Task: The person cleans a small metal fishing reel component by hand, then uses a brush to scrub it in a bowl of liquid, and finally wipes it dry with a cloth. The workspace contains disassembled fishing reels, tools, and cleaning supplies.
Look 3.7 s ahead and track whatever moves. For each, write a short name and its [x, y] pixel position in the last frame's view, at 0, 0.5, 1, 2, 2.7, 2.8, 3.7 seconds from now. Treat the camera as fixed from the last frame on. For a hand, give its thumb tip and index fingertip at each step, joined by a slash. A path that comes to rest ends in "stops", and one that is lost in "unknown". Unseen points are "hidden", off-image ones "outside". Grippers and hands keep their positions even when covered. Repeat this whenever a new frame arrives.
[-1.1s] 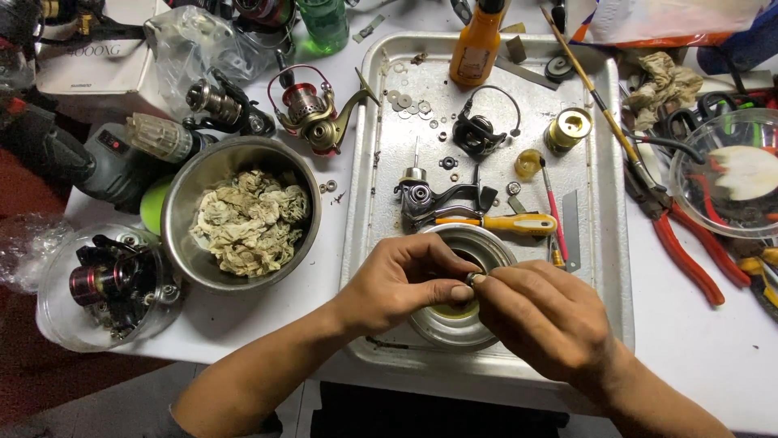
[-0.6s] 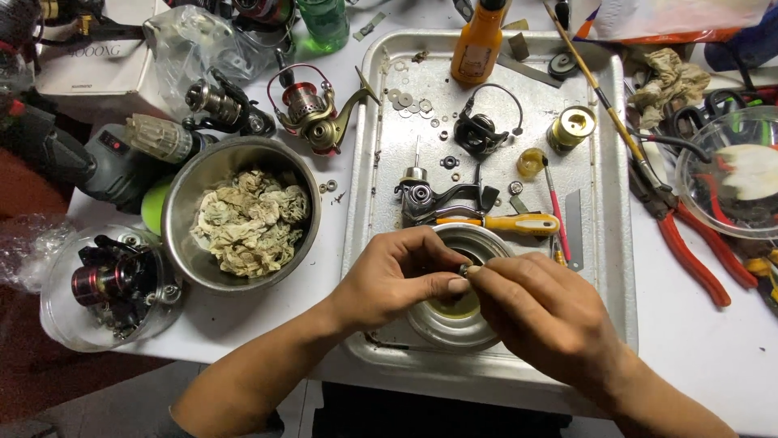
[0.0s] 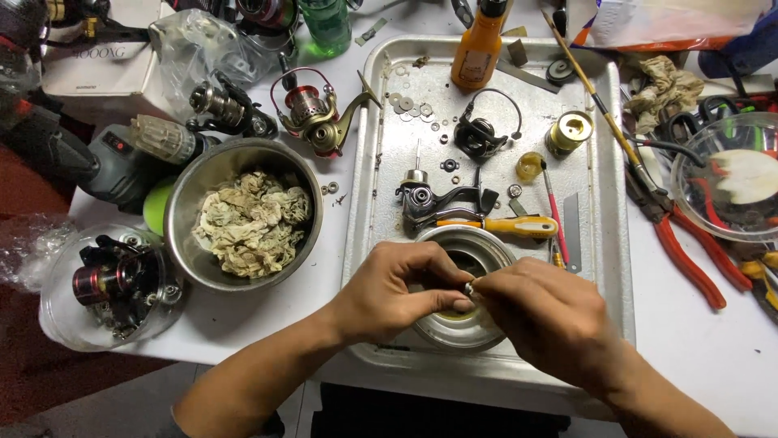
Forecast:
stained off-white wiping cloth: hidden hidden [508, 324] [500, 314] [537, 327] [544, 318] [601, 219]
left hand: [465, 306]/[463, 288] [461, 296]/[463, 273] [464, 306]/[464, 298] [469, 306]/[461, 300] [462, 303]/[472, 296] [455, 294]/[460, 273] [467, 286]/[470, 254]
right hand: [486, 299]/[479, 290] [485, 297]/[477, 278] [486, 308]/[484, 304] [481, 306]/[479, 302] [505, 308]/[501, 311] [514, 297]/[505, 298] [493, 276]/[485, 247]

